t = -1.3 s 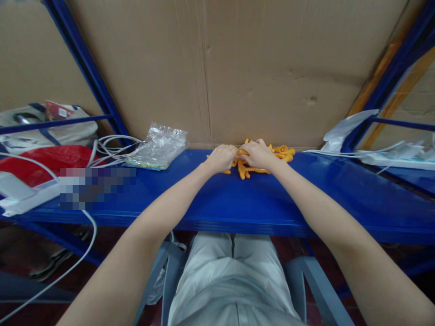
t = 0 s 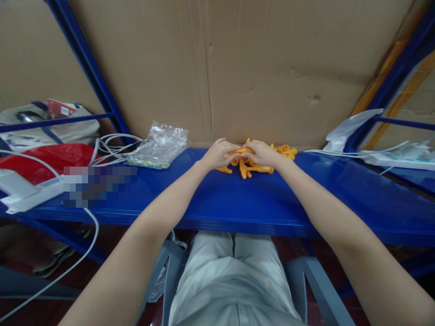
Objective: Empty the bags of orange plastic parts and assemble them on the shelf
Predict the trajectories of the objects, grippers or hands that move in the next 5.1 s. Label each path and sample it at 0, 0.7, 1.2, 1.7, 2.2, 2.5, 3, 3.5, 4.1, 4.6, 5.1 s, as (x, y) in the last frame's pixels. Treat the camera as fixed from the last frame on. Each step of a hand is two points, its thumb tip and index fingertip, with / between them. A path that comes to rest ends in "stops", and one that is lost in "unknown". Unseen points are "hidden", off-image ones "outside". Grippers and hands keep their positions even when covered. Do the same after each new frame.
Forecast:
orange T-handle corkscrew: (229, 155) (228, 155) (229, 152) (228, 148) (222, 143) (220, 141) (221, 140) (219, 140) (221, 141) (219, 138) (218, 139)
left hand: (237, 154)/(242, 150) (238, 152)/(239, 150) (240, 150)/(238, 150) (240, 147)/(238, 150) (242, 145)/(236, 151) (244, 142)/(228, 148) (243, 140)/(232, 146) (239, 141)/(225, 147) (240, 143)/(227, 148) (237, 138)/(230, 144) (233, 139)/(232, 144)
right hand: (242, 152)/(240, 151) (241, 153)/(238, 150) (242, 151)/(238, 148) (242, 147)/(240, 147) (241, 146)/(240, 145) (245, 143)/(239, 143) (246, 141)/(241, 143) (241, 147)/(236, 139) (244, 147)/(239, 146) stops

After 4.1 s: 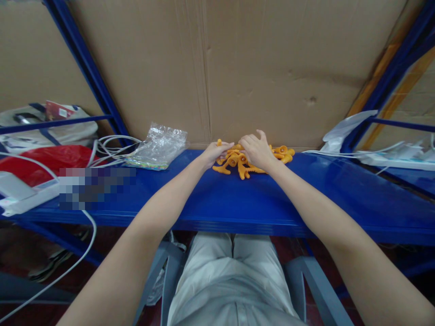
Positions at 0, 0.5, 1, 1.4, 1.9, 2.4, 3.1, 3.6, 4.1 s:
orange T-handle corkscrew: (220, 142) (217, 140) (216, 140) (211, 135) (197, 133) (198, 143) (200, 153) (193, 149) (193, 149)
left hand: (238, 144)/(225, 149) (235, 139)/(228, 145) (231, 140)/(230, 145) (223, 138)/(220, 138) (204, 136)/(204, 136) (196, 149)/(195, 145) (195, 156)/(192, 154) (191, 159)/(191, 154) (190, 156)/(190, 152)
right hand: (242, 148)/(237, 147) (243, 146)/(237, 144) (243, 148)/(234, 146) (253, 143)/(247, 139) (253, 150)/(249, 145) stops

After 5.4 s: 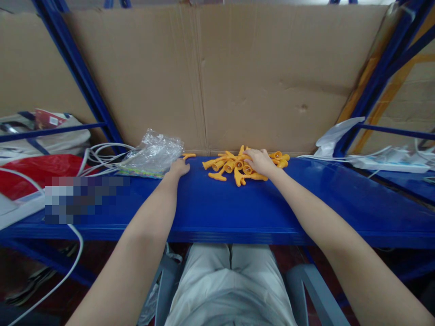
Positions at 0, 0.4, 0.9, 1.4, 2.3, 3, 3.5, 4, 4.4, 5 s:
orange plastic corkscrew sleeve: hidden (294, 144) (301, 161) (292, 154) (278, 152) stops
orange T-handle corkscrew: hidden hidden hidden hidden hidden hidden hidden hidden (273, 161) (231, 159)
orange plastic corkscrew sleeve: hidden hidden hidden hidden hidden hidden (278, 157) (278, 155) (280, 146) (242, 145)
left hand: (188, 164)/(186, 162) (189, 163)/(188, 160) (191, 162)/(190, 158) (207, 160)/(210, 155) (206, 160)/(208, 156) (207, 160)/(210, 157) (207, 160)/(210, 156) (209, 158)/(214, 155) (221, 154)/(227, 151) (235, 157)/(236, 154)
right hand: (246, 159)/(242, 153) (289, 147)/(293, 140) (295, 164)/(299, 159) (291, 160)/(291, 159) (276, 162)/(279, 159) (277, 160)/(278, 159) (280, 155)/(278, 156) (275, 152)/(276, 152) (280, 135)/(283, 137) (243, 139)/(246, 143)

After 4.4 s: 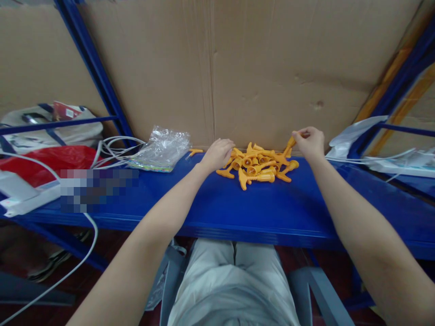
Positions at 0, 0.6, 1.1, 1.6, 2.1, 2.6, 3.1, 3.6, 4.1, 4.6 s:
orange T-handle corkscrew: (282, 159) (240, 155) (225, 142) (224, 146) (226, 146) hidden hidden hidden hidden (233, 156)
orange plastic corkscrew sleeve: (291, 143) (252, 141) (251, 146) (253, 148) (251, 151) (251, 151) (253, 153) (253, 155) (255, 155) (297, 147)
left hand: (229, 149)/(235, 147) (244, 153)/(244, 150) (239, 151)/(240, 150) (240, 154)/(238, 155) (242, 155)/(239, 156) (242, 155)/(238, 157) (240, 155)/(237, 157) stops
right hand: (292, 132)/(295, 135) (254, 135)/(256, 139) (251, 139)/(256, 145) (253, 154)/(254, 144) (253, 149)/(253, 148) (253, 148)/(252, 146) (254, 157)/(251, 148) (252, 160)/(248, 155) (254, 158)/(250, 153) (293, 150)/(294, 148)

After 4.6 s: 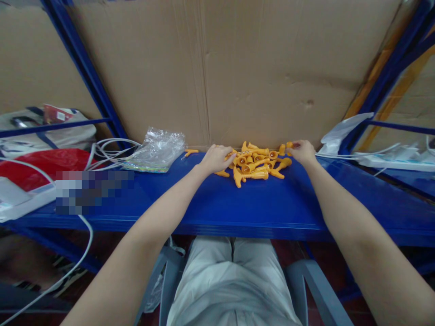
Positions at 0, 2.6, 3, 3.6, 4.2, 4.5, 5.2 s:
orange T-handle corkscrew: (228, 156) (198, 152) stops
orange T-handle corkscrew: (277, 174) (277, 174) (277, 174) (277, 174) (285, 170) (266, 154) (213, 141)
orange plastic corkscrew sleeve: (285, 163) (285, 163) (285, 163) (284, 162) (287, 152) (270, 134) (237, 137)
left hand: (233, 154)/(230, 156) (199, 160)/(203, 153) (194, 161)/(198, 153) (199, 158)/(200, 153) (205, 148)/(208, 144) (235, 152)/(237, 145) (226, 145)/(230, 142)
right hand: (287, 148)/(288, 146) (283, 156)/(283, 155) (285, 156)/(283, 155) (287, 155)/(284, 159) (284, 144)/(289, 146) (264, 124)/(269, 128) (240, 137)/(240, 130)

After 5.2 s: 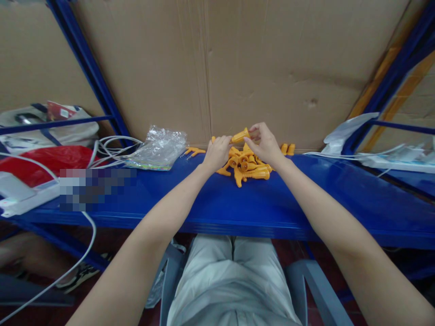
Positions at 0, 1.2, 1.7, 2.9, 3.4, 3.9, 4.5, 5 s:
orange T-handle corkscrew: (215, 139) (219, 148) hidden (204, 143) hidden hidden (203, 151) (204, 150)
orange plastic corkscrew sleeve: (240, 136) (244, 152) (244, 155) (297, 158) (294, 153) (287, 152) stops
left hand: (228, 144)/(232, 141) (234, 155)/(235, 152) (234, 157)/(234, 154) (221, 149)/(226, 149) (214, 150)/(219, 151) (207, 152)/(211, 152) (201, 153)/(203, 149) (206, 160)/(206, 156)
right hand: (242, 136)/(242, 129) (241, 154)/(238, 149) (241, 156)/(238, 155) (295, 155)/(299, 151) (293, 158)/(290, 156) (284, 158)/(282, 157) (281, 159)/(282, 156) (281, 160)/(281, 156)

